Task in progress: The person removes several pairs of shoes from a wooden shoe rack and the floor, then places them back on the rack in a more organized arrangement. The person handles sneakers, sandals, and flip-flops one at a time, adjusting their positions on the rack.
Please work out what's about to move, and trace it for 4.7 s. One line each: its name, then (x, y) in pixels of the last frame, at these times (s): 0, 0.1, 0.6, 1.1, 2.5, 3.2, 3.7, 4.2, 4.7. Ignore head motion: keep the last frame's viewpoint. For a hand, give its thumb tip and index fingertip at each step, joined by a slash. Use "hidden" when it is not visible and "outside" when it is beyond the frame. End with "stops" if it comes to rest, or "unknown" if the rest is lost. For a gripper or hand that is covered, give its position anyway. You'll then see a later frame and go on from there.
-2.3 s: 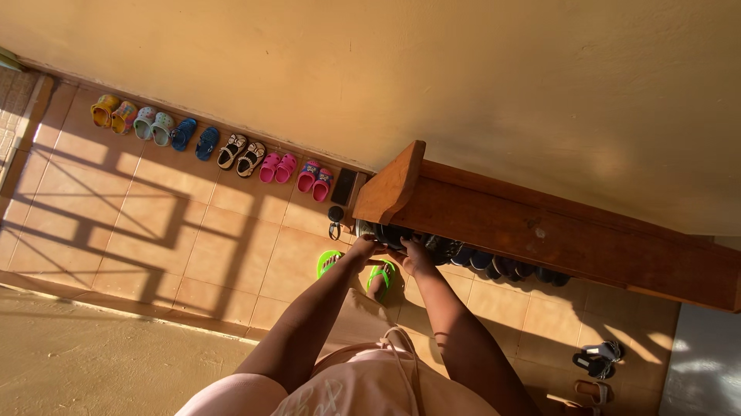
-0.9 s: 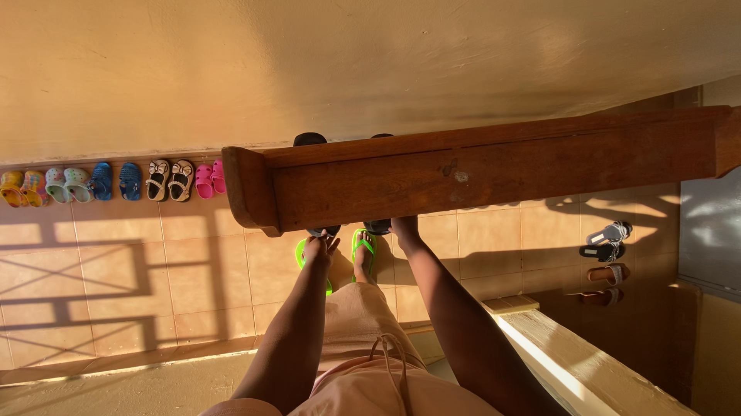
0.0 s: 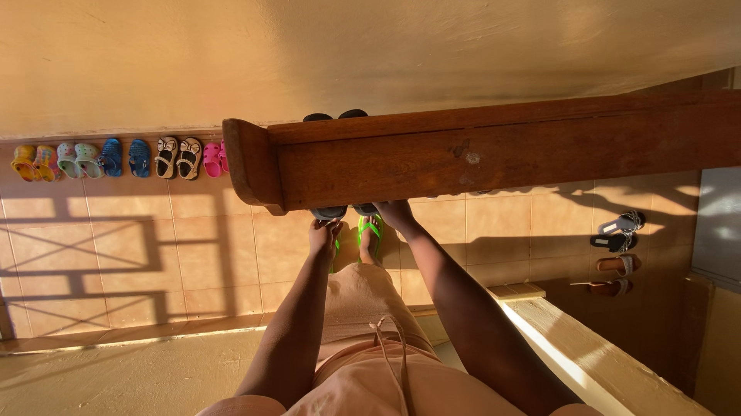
left hand: (336, 218)/(331, 211) (338, 221)/(331, 211) (346, 243)/(354, 244) (396, 248)/(403, 248) (669, 253)/(668, 258) outside outside outside outside
right hand: (369, 195)/(374, 181) (376, 201)/(381, 187) (450, 270)/(428, 268) (477, 339)/(456, 318) (654, 381)/(646, 362) (733, 356)/(724, 340) outside outside outside

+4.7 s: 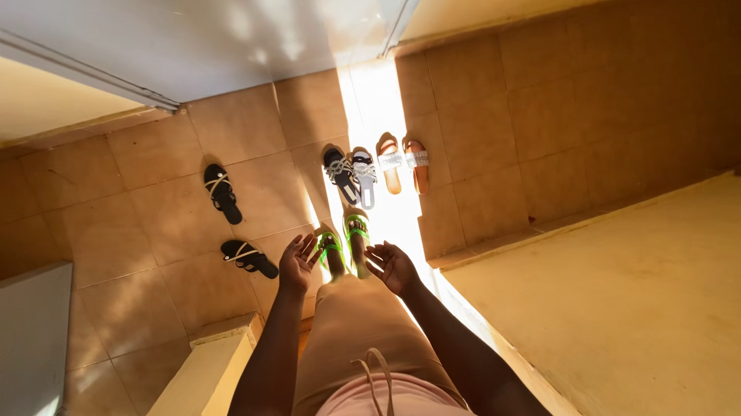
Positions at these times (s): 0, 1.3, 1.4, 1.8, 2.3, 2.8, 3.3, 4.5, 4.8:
black sandal with rhinestone straps: (340, 173) hidden hidden (338, 191) (332, 210) (299, 249) (286, 309) outside outside
right hand: (386, 242)/(377, 246) (361, 193)/(361, 200) (361, 195)/(360, 200) (374, 207)/(372, 208) (389, 215)/(388, 214) (363, 226)/(361, 225) (313, 242)/(311, 240) outside outside

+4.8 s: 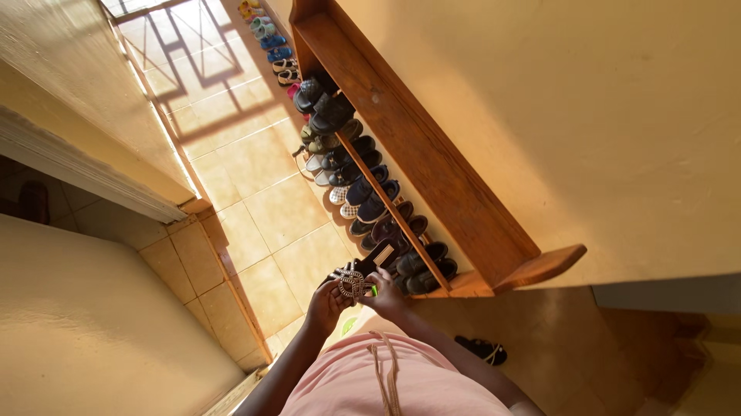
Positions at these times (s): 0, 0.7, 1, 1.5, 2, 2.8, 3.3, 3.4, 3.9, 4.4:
black sandal with rhinestone straps: (361, 273) (368, 196) (354, 186) (333, 150) (348, 144) (352, 154) (357, 151) stops
left hand: (335, 280)/(344, 281) (351, 222)/(353, 222) (334, 213)/(331, 213) (316, 180)/(315, 188) (322, 149)/(330, 165) (342, 148)/(349, 175) (327, 139)/(337, 161) (320, 131)/(333, 153) (304, 83)/(322, 99) (345, 118)/(359, 136)
right hand: (357, 299)/(368, 282) (363, 222)/(374, 214) (350, 206)/(362, 199) (326, 170)/(336, 164) (348, 159)/(357, 154) (353, 159)/(365, 150) (358, 171)/(376, 162) (354, 169)/(374, 163) (357, 206)/(349, 206) (338, 254)/(338, 251)

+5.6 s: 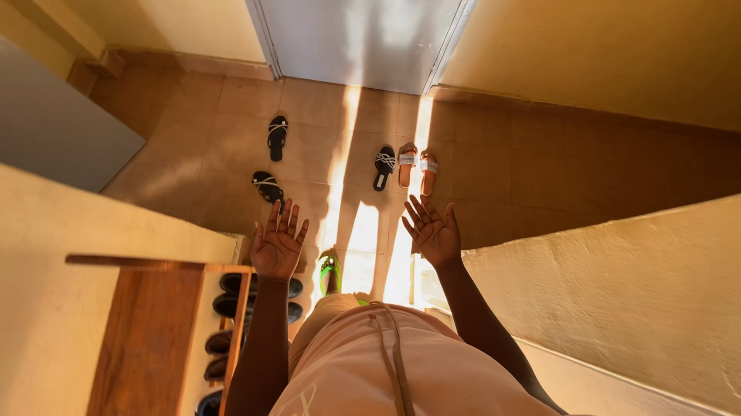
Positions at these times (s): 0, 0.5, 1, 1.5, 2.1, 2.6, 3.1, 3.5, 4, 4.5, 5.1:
black sandal with rhinestone straps: (383, 168) (383, 168) (383, 168) (383, 168) (383, 168) (383, 168) (382, 168) (382, 152) (409, 102) (453, 81) (479, 79)
left hand: (257, 224)/(278, 203) (284, 108)/(307, 99) (348, 69)/(368, 71) (363, 78)/(376, 83) (366, 128)/(373, 135) (370, 156)/(371, 164) (378, 170)/(375, 172) (375, 156)/(375, 154) (396, 115)/(400, 105) (442, 85)/(438, 86) (457, 84)/(468, 82)
right hand: (452, 205)/(422, 197) (438, 157)/(411, 144) (456, 109)/(434, 104) (444, 91)/(425, 98) (409, 142)/(396, 143) (392, 170)/(391, 174) (380, 183)/(384, 181) (381, 166)/(383, 163) (406, 114)/(408, 114) (441, 101)/(451, 96) (467, 87)/(474, 95)

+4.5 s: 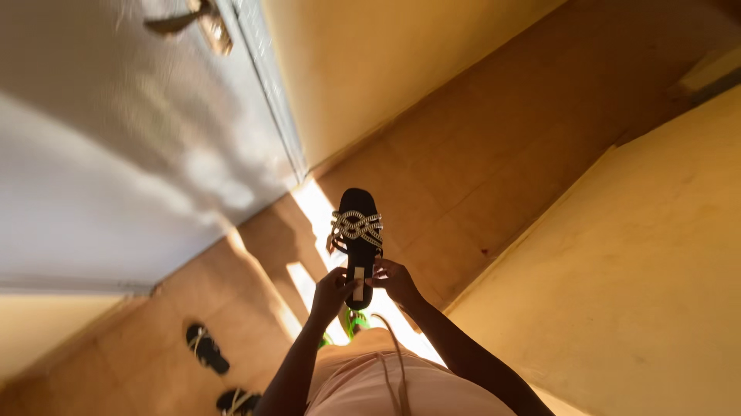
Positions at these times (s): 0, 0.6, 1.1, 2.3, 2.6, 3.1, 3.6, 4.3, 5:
black sandal with rhinestone straps: (358, 246) (386, 244) (407, 338) outside outside outside outside outside outside
left hand: (358, 277)/(352, 273) (374, 273)/(379, 255) (371, 339)/(391, 330) outside outside outside outside outside outside
right hand: (366, 279)/(366, 259) (388, 275)/(395, 265) (455, 366)/(462, 357) outside outside outside outside outside outside

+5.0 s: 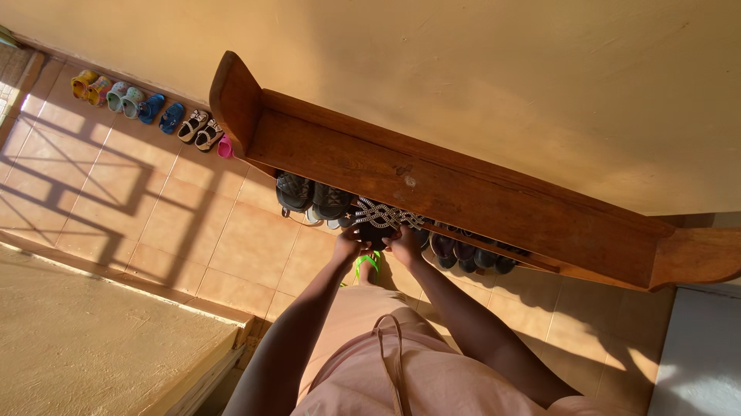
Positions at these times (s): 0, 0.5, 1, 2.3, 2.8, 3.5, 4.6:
black sandal with rhinestone straps: (410, 223) (396, 224) (399, 229) (399, 225) (394, 231) (405, 220) (405, 220)
left hand: (369, 243)/(364, 226) (365, 221)/(360, 208) (373, 226)/(356, 213) (364, 226)/(355, 217) (364, 229)/(358, 218) (323, 219)/(331, 209) (481, 308)/(489, 305)
right hand: (382, 237)/(390, 234) (392, 226)/(395, 218) (413, 214)/(411, 216) (407, 228)/(411, 226) (400, 225)/(404, 223) (422, 260)/(417, 254) outside/(494, 402)

